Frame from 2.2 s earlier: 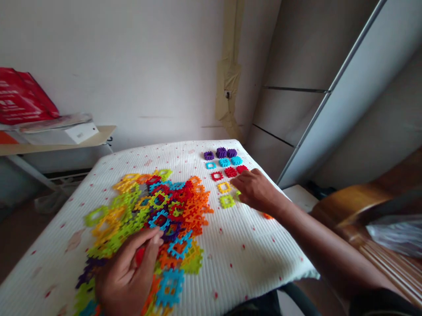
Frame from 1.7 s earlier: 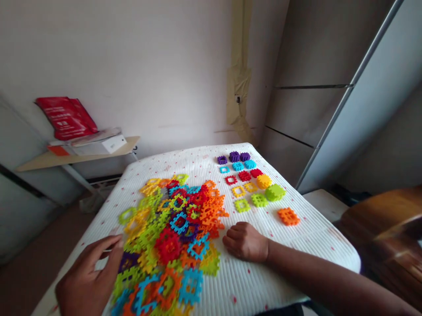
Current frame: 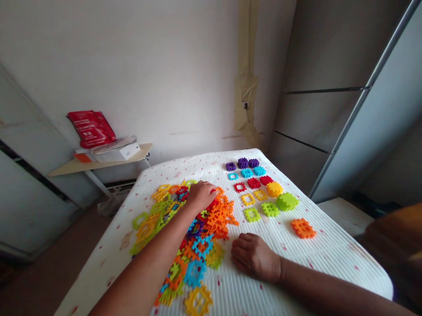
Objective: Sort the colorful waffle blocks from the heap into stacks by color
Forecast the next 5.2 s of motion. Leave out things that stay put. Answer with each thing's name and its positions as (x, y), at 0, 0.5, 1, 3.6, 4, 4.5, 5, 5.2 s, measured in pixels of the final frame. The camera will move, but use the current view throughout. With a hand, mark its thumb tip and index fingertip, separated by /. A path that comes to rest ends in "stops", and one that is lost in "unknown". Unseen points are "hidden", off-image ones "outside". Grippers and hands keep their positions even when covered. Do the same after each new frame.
orange square waffle block: (218, 191) (220, 187) (216, 189) (301, 227) (301, 225) (305, 225) stops
orange triangular waffle block: hidden hidden hidden (229, 220) (229, 220) (229, 220) (222, 221) (220, 221)
right hand: (232, 259)/(236, 262) (231, 256)/(238, 259) (230, 256)/(238, 258) (312, 235)/(294, 220) (312, 232)/(293, 217) (243, 230)/(238, 230) (222, 229)/(221, 224) (226, 226)/(219, 216)

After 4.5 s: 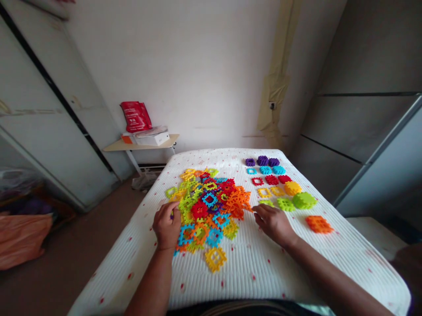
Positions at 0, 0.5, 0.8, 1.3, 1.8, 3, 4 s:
orange triangular waffle block: (245, 205) (238, 204) (237, 204) (236, 203) (235, 203) (260, 220) (250, 228)
left hand: (176, 209)/(179, 204) (165, 207)/(166, 202) (166, 206)/(168, 202) stops
right hand: (258, 213)/(253, 212) (238, 210)/(237, 207) (242, 208)/(237, 200) (241, 207)/(237, 198) (240, 207)/(236, 198) (267, 226)/(262, 219) (256, 232)/(252, 231)

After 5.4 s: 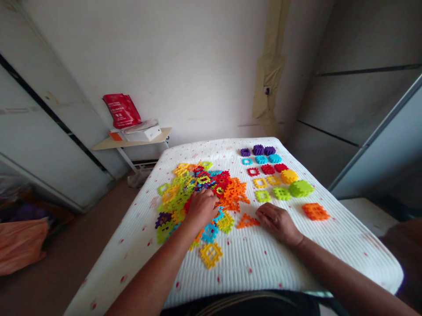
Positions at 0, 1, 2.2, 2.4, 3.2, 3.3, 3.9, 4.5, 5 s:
orange triangular waffle block: (216, 202) (208, 191) (219, 208) (222, 211) (245, 220) stops
left hand: (217, 208)/(217, 206) (206, 199)/(201, 183) (215, 211)/(210, 199) (218, 216)/(212, 203) (199, 200)/(197, 197) (199, 200)/(197, 197) (198, 200)/(196, 198) (198, 200)/(197, 199) (202, 202)/(200, 200)
right hand: (260, 213)/(259, 219) (259, 214)/(258, 218) (243, 217)/(236, 210) (233, 222)/(222, 216) (254, 222)/(252, 218) (253, 224)/(251, 220) (253, 226)/(252, 220) (254, 223)/(255, 222) (254, 223)/(257, 222)

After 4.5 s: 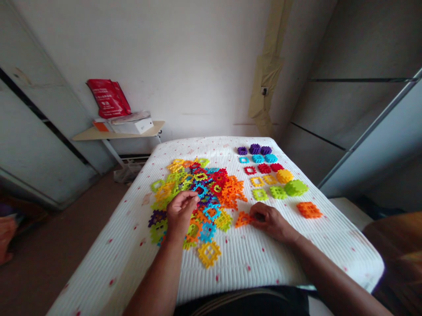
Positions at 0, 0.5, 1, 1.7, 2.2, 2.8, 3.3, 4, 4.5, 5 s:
blue open square frame block: (200, 190) (200, 190) (200, 190) (202, 188) (209, 193) (210, 194) (215, 204) (238, 173) (242, 158) (241, 159)
left hand: (197, 198)/(195, 196) (200, 200)/(199, 198) (205, 202)/(207, 203) (211, 208)/(215, 207) (201, 193)/(202, 191) (204, 197)/(202, 190) (208, 206)/(208, 205) (200, 197)/(200, 194) (196, 195)/(196, 194) (196, 196)/(197, 195)
right hand: (252, 222)/(253, 220) (252, 221)/(255, 220) (257, 212)/(257, 215) (257, 209)/(257, 213) (257, 208)/(256, 213) (227, 192)/(224, 193) (224, 213)/(224, 207) (242, 184)/(234, 172) (240, 156)/(240, 152) unknown

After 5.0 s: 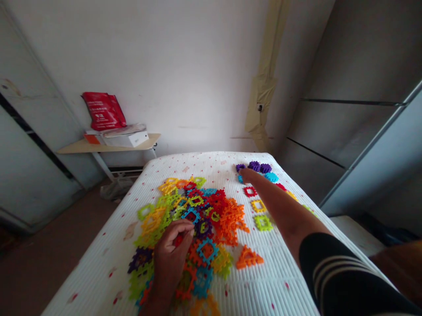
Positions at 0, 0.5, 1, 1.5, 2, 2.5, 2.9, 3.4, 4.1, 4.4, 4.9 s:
blue four-hole waffle block: (209, 192) (209, 192) (209, 192) (209, 192) (212, 191) (210, 182) (213, 222) (218, 232) (241, 192) (260, 174) (255, 177)
left hand: (191, 232)/(191, 230) (189, 230)/(190, 230) (197, 200)/(203, 199) (214, 192)/(212, 189) (212, 195)/(213, 189) (209, 193)/(210, 179) (207, 232)/(213, 209) (212, 241)/(214, 216) (203, 224)/(199, 208) (195, 224)/(197, 218) (190, 225)/(196, 221)

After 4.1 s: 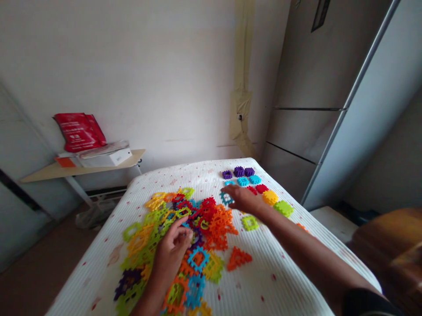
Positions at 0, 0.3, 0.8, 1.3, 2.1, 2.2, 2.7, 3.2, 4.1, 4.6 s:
blue four-hole waffle block: (227, 197) (244, 178) stops
purple waffle block: hidden hidden hidden hidden hidden hidden hidden hidden (175, 207) (190, 218)
left hand: (192, 233)/(187, 219) (185, 234)/(187, 229) (179, 237)/(186, 232) (188, 222)/(197, 217) (204, 217)/(202, 207) (204, 218)/(200, 204) (196, 218)/(203, 209) (203, 218)/(200, 215) (182, 210)/(184, 206) (187, 223)/(186, 214)
right hand: (232, 206)/(222, 193) (251, 181)/(243, 175) (245, 184)/(239, 179) (235, 212)/(228, 210) (230, 234)/(231, 243) (230, 234)/(232, 242) (227, 236)/(230, 243) stops

